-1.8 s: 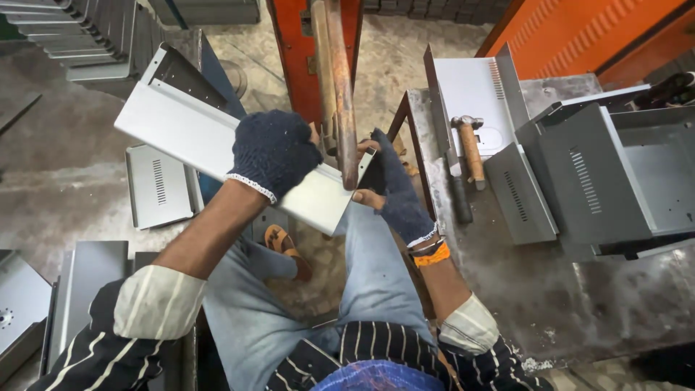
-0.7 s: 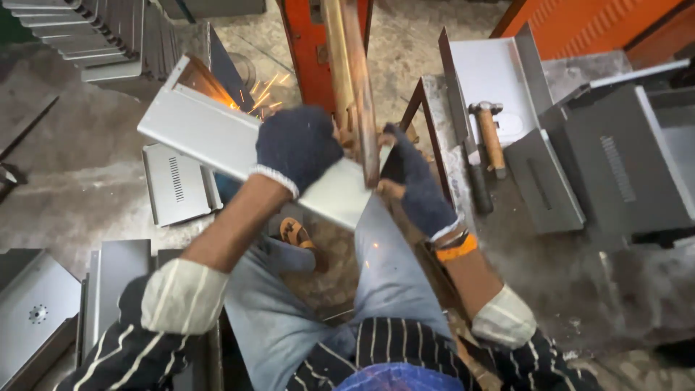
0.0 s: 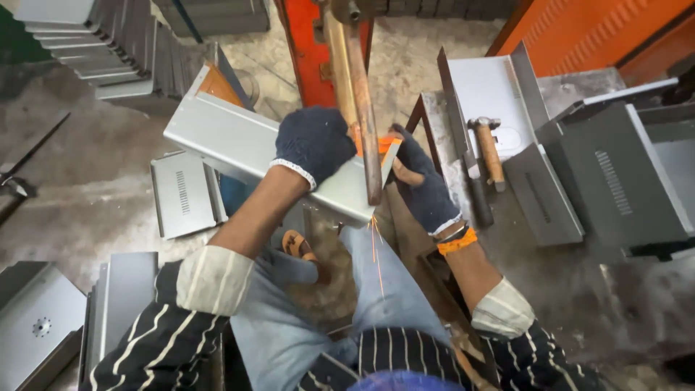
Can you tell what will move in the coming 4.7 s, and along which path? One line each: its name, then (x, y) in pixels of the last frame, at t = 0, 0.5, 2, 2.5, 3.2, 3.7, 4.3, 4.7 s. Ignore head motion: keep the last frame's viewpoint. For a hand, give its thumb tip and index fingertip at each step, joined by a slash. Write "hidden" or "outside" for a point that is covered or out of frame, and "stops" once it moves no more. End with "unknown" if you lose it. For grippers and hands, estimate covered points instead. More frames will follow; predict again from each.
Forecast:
grey sheet-metal enclosure: (271, 147) (269, 169) outside hidden hidden hidden hidden hidden
grey sheet-metal enclosure: (130, 304) (130, 304) (130, 304) (130, 304) (54, 290) (434, 99) (416, 131) (406, 135)
small vented metal panel: (185, 193) (185, 193) (185, 193) (185, 193) (185, 193) (185, 193) (185, 193) (170, 179)
left hand: (347, 140)/(337, 139) (346, 155)/(334, 153) (485, 240)/(488, 220) (228, 253)/(196, 235) (147, 312)/(121, 268) (385, 233)/(380, 224) (365, 221)/(372, 223) (229, 176)/(190, 162)
right hand: (392, 163)/(386, 138) (392, 168)/(389, 140) outside (296, 259)/(282, 237) (200, 282)/(146, 256) (444, 229)/(457, 192) (401, 217)/(390, 205) (376, 238)/(378, 213)

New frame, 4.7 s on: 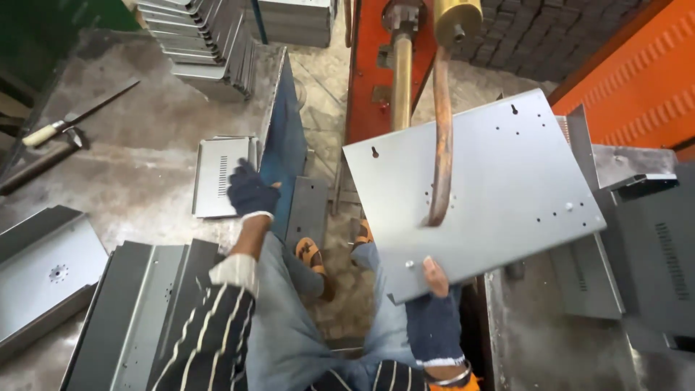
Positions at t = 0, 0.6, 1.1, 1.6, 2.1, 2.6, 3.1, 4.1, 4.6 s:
grey sheet-metal enclosure: (472, 193) (473, 193) (479, 194) (482, 201) (475, 208) (503, 183) (519, 165) (501, 162) (487, 196)
small vented metal panel: (225, 177) (250, 166) (298, 239) (357, 246) (370, 243) (406, 220) (423, 195) (412, 212) (485, 303)
left hand: (277, 186)/(245, 164) (244, 204)/(240, 187) (340, 255)/(347, 250) (340, 241)/(361, 263) (353, 231)/(381, 223) (419, 276)/(376, 201) (433, 260)/(389, 185) (420, 267)/(377, 188) (383, 238)/(386, 201)
right hand: (413, 289)/(424, 265) (413, 292)/(426, 267) (419, 292)/(429, 266) (424, 295)/(432, 270) (424, 301)/(431, 269) (455, 235)/(446, 222) (468, 221)/(459, 208) (466, 221)/(453, 210) (529, 240)/(523, 215)

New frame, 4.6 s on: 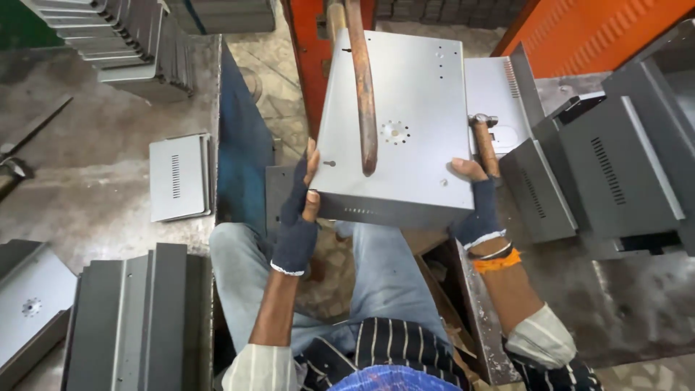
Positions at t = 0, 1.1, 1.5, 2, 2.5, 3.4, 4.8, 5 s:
grey sheet-metal enclosure: (396, 125) (413, 92) (413, 81) (401, 94) (377, 101) (341, 95) (455, 141) (456, 138)
small vented metal panel: (389, 213) (409, 187) (428, 176) (406, 190) (374, 194) (328, 186) (354, 183) (352, 185)
left hand: (315, 188)/(315, 155) (335, 171)/(345, 160) (350, 184)/(348, 152) (340, 190)/(315, 155) (301, 193)/(294, 170) (260, 186)/(272, 193) (362, 191)/(345, 143) (363, 191)/(346, 144)
right hand: (455, 164)/(450, 144) (475, 145)/(467, 115) (485, 116)/(462, 111) (475, 134)/(462, 114) (431, 159)/(432, 145) (409, 145)/(394, 140) (397, 123)/(420, 139) (398, 124)/(422, 140)

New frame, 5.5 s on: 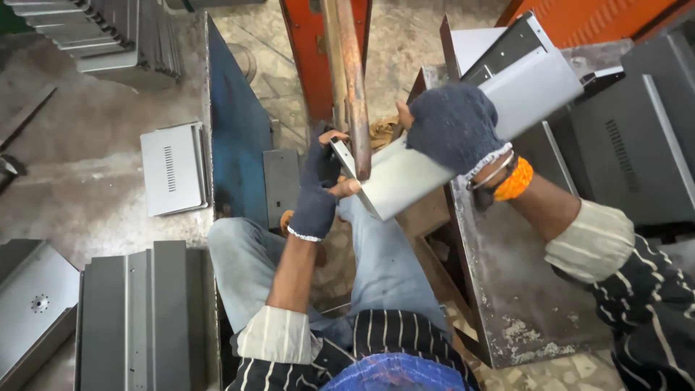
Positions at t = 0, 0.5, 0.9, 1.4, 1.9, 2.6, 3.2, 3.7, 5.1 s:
grey sheet-metal enclosure: (462, 125) (455, 115) (451, 121) (382, 226) (263, 186) (246, 144) (247, 136) (253, 127) (367, 289)
small vented metal panel: (354, 179) (345, 166) (350, 178) (329, 238) (205, 117) (194, 67) (197, 71) (197, 49) (242, 252)
left hand: (363, 186)/(344, 140) (357, 162)/(333, 121) (316, 149)/(334, 128) (257, 212)/(287, 194) (341, 161)/(316, 172) (327, 125)/(311, 133) (329, 135)/(318, 133) (340, 112)/(325, 106) (431, 230)/(398, 253)
right hand: (400, 118)/(423, 127) (394, 95)/(416, 104) (392, 113)/(412, 118) (408, 172)/(422, 193) (406, 198)/(412, 146) (365, 189)/(382, 132) (368, 187)/(389, 127) (389, 140)/(393, 102) (485, 210)/(462, 195)

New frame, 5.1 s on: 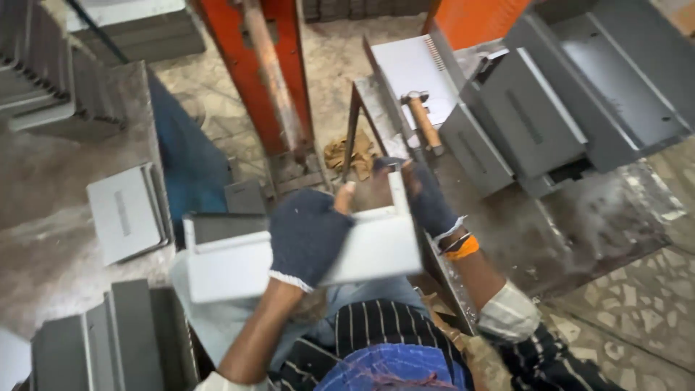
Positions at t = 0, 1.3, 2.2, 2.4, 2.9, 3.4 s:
grey sheet-metal enclosure: (304, 244) (448, 81) stops
grey sheet-metal enclosure: (103, 342) (103, 342) (14, 367) outside (388, 110) (328, 124)
left hand: (353, 187)/(334, 218) (283, 201)/(281, 197) (144, 322)/(122, 313) (83, 274)/(20, 280) (367, 211)/(363, 211) (304, 210)/(310, 206)
right hand: (403, 168)/(387, 164) (344, 200)/(340, 193) (157, 308)/(100, 282) (166, 282)/(175, 190) (387, 201)/(363, 202) (339, 213)/(332, 194)

